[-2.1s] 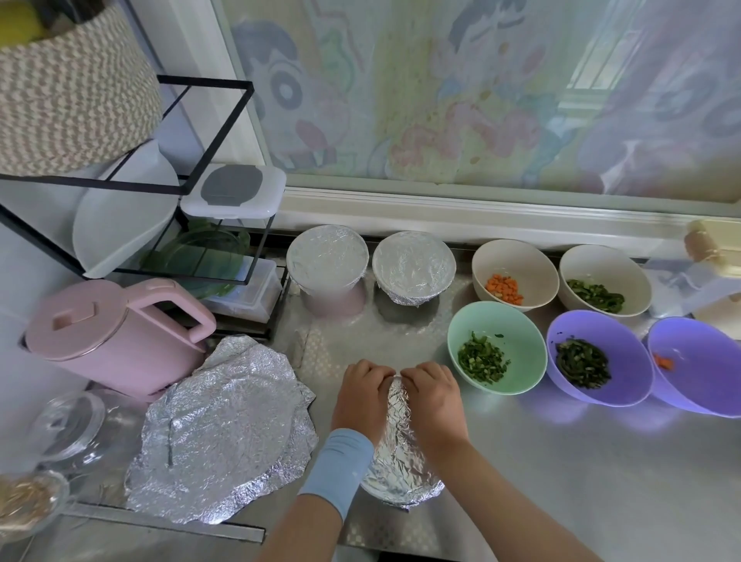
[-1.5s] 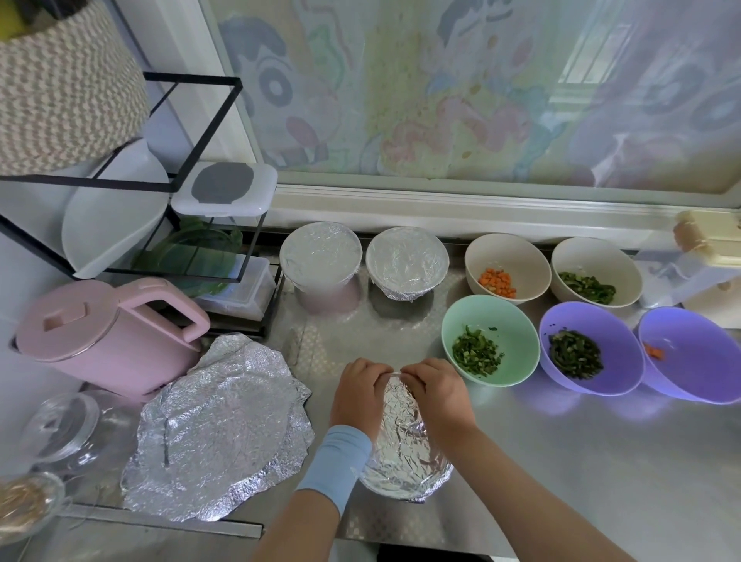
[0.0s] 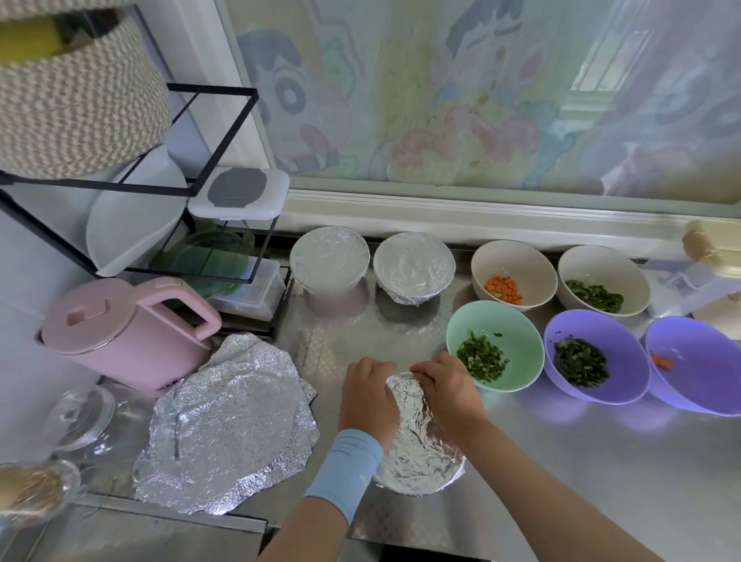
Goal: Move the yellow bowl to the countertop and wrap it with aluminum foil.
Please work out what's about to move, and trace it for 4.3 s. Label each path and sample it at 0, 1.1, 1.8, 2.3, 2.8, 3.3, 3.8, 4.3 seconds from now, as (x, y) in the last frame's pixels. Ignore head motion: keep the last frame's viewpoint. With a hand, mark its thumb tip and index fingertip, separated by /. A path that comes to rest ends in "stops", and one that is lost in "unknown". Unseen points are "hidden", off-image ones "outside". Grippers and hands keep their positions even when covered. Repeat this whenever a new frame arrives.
left hand: (380, 383)/(395, 364) (382, 374)/(389, 374) (384, 376)/(390, 375) (388, 373)/(393, 373) (386, 378)/(391, 373) (373, 384)/(382, 379) (365, 384)/(373, 383) (386, 372)/(392, 378)
right hand: (415, 376)/(414, 370) (403, 378)/(400, 380) (406, 381)/(406, 384) (405, 378)/(402, 379) (407, 377)/(403, 380) (408, 377)/(408, 380) (404, 377)/(400, 370) (404, 371)/(399, 370)

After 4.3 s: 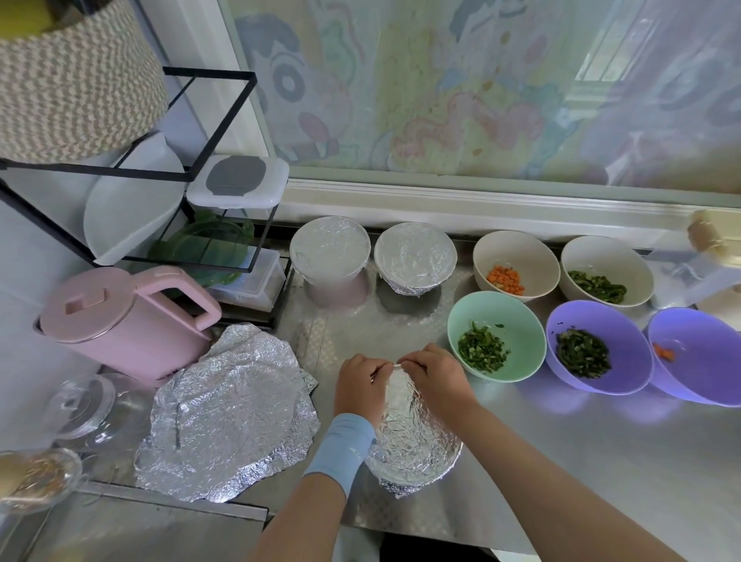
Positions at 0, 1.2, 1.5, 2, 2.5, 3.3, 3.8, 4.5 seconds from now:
left hand: (387, 362)/(393, 368) (379, 361)/(385, 361) (367, 363)/(377, 357) (371, 370)/(380, 367) (385, 365)/(389, 369) (372, 362)/(379, 363) (360, 372)/(374, 359) (392, 400)/(387, 363)
right hand: (405, 362)/(399, 361) (411, 365)/(407, 366) (403, 363)/(400, 359) (404, 367)/(399, 368) (414, 370)/(411, 370) (402, 361)/(396, 363) (411, 362)/(404, 367) (400, 394)/(403, 356)

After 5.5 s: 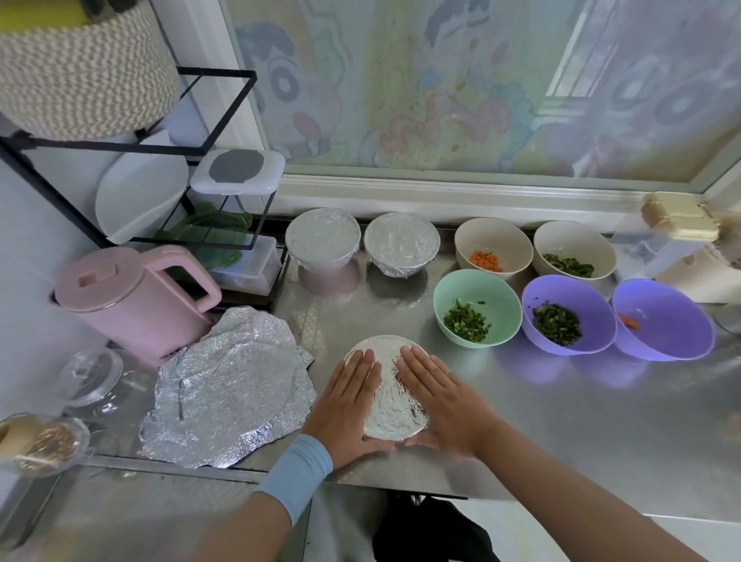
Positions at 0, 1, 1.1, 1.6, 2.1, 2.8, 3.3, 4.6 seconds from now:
yellow bowl: (388, 396) (379, 387) (377, 386) (375, 384) (375, 382) (380, 386) (389, 405) (378, 397)
aluminum foil sheet: (388, 388) (376, 378) (376, 376) (373, 375) (373, 375) (379, 380) (390, 402) (382, 390)
left hand: (400, 449)/(372, 363) (361, 411)/(327, 358) (353, 401)/(324, 366) (333, 370)/(327, 353) (342, 341)/(358, 335) (346, 348)/(350, 337) (399, 366)/(396, 325) (382, 382)/(371, 338)
right hand: (397, 439)/(403, 362) (379, 404)/(395, 340) (389, 368)/(411, 323) (390, 367)/(408, 332) (385, 361)/(400, 328) (401, 353)/(410, 322) (412, 374)/(426, 350) (370, 326)/(361, 328)

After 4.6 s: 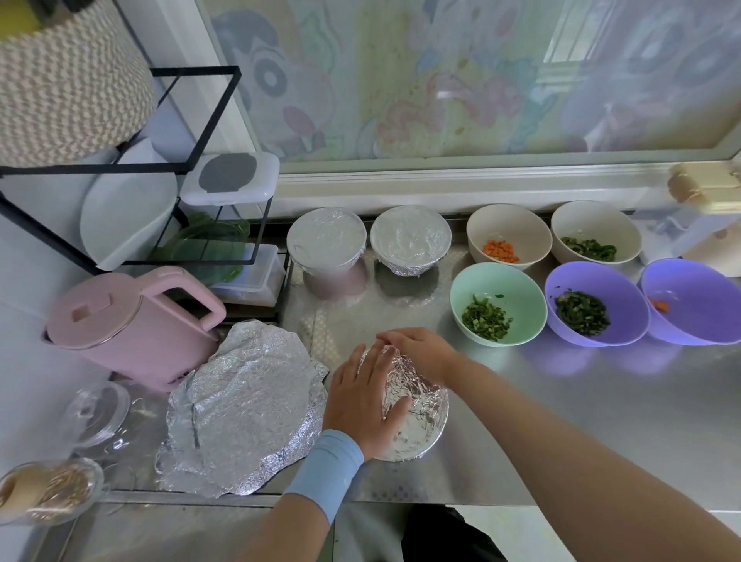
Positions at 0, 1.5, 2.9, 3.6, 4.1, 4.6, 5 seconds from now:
yellow bowl: (403, 411) (402, 402) (401, 389) (394, 382) stops
aluminum foil sheet: (406, 403) (406, 394) (400, 382) (392, 374) (398, 378) (393, 375) (390, 377)
left hand: (405, 395)/(390, 348) (386, 380)/(366, 358) (343, 364)/(335, 346) (342, 363)/(327, 346) (396, 352)/(389, 318) (398, 429)/(373, 354) (387, 432)/(371, 358)
right hand: (388, 335)/(377, 337) (460, 374)/(447, 357) (442, 369)/(443, 359) (423, 370)/(435, 332) (406, 354)/(403, 322) (397, 432)/(399, 350) (382, 430)/(395, 351)

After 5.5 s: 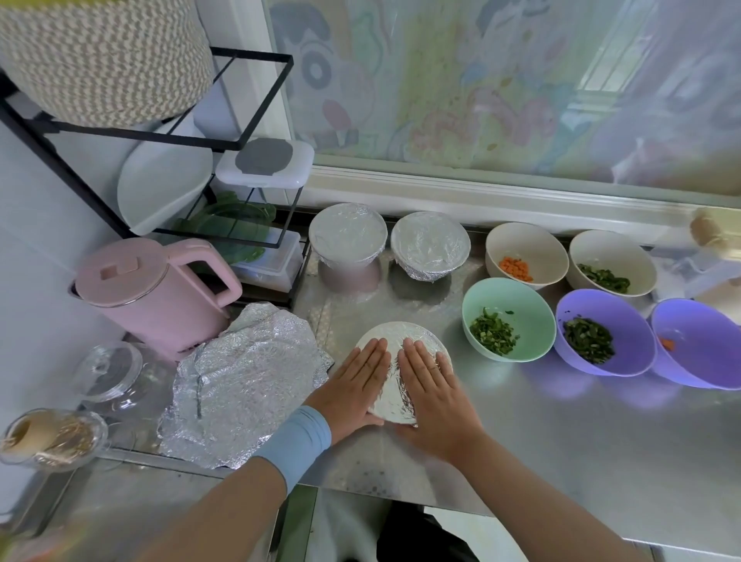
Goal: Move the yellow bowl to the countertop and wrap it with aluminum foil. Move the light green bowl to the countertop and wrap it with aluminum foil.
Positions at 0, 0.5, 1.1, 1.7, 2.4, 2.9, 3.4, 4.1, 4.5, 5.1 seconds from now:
yellow bowl: (396, 381) (396, 380) (398, 380) (388, 358) (383, 337) stops
aluminum foil sheet: (395, 373) (397, 371) (399, 370) (389, 346) (380, 297) stops
light green bowl: (509, 320) (509, 320) (509, 320) (509, 320) (509, 320) (509, 320) (511, 336) (477, 407) stops
aluminum foil sheet: (244, 387) (244, 387) (244, 387) (244, 387) (244, 387) (244, 387) (244, 387) (244, 387) (244, 387) (259, 389)
left hand: (384, 428)/(383, 349) (386, 400)/(344, 356) (362, 382)/(346, 359) (343, 344)/(357, 340) (341, 285)/(339, 285) (457, 296)/(450, 282) (492, 307)/(469, 284) (442, 351)/(427, 362) (286, 364)/(283, 360) (217, 347)/(209, 320)
right hand: (385, 418)/(405, 356) (400, 411)/(440, 349) (444, 371)/(447, 341) (426, 354)/(420, 338) (413, 302)/(417, 292) (519, 309)/(521, 291) (544, 317)/(534, 294) (457, 338)/(452, 331) (313, 364)/(308, 362) (277, 336)/(286, 345)

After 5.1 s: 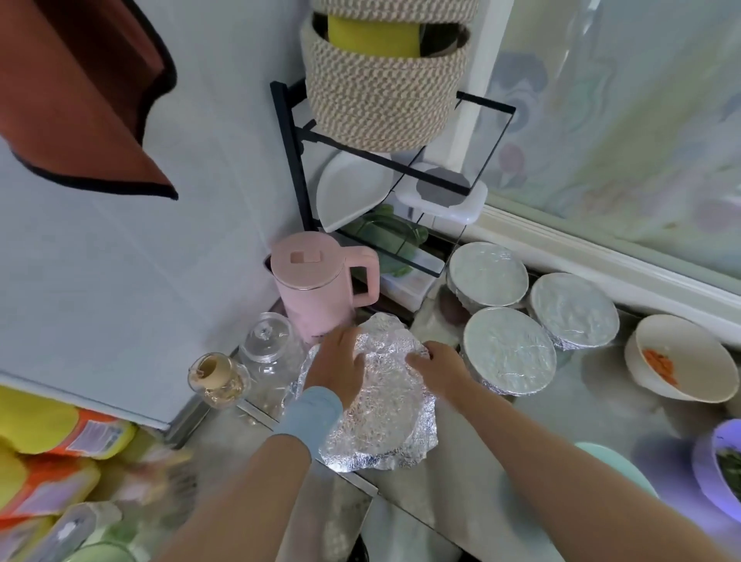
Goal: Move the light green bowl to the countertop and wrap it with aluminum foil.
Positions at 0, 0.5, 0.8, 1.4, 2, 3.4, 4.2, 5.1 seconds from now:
aluminum foil sheet: (376, 396) (426, 423) (497, 438) (607, 516) (585, 515) (590, 512) (592, 508) (583, 515)
left hand: (360, 349)/(357, 322) (402, 351)/(382, 360) (487, 356)/(461, 364) (593, 455)/(589, 421) (615, 509)/(605, 449) outside/(614, 474) (598, 503)/(566, 453) (601, 456)/(597, 435)
right hand: (410, 355)/(417, 368) (441, 349)/(449, 355) (537, 396)/(543, 394) (680, 476)/(677, 493) (619, 485)/(624, 443) outside/(623, 484) (638, 512)/(656, 477) (618, 469)/(605, 440)

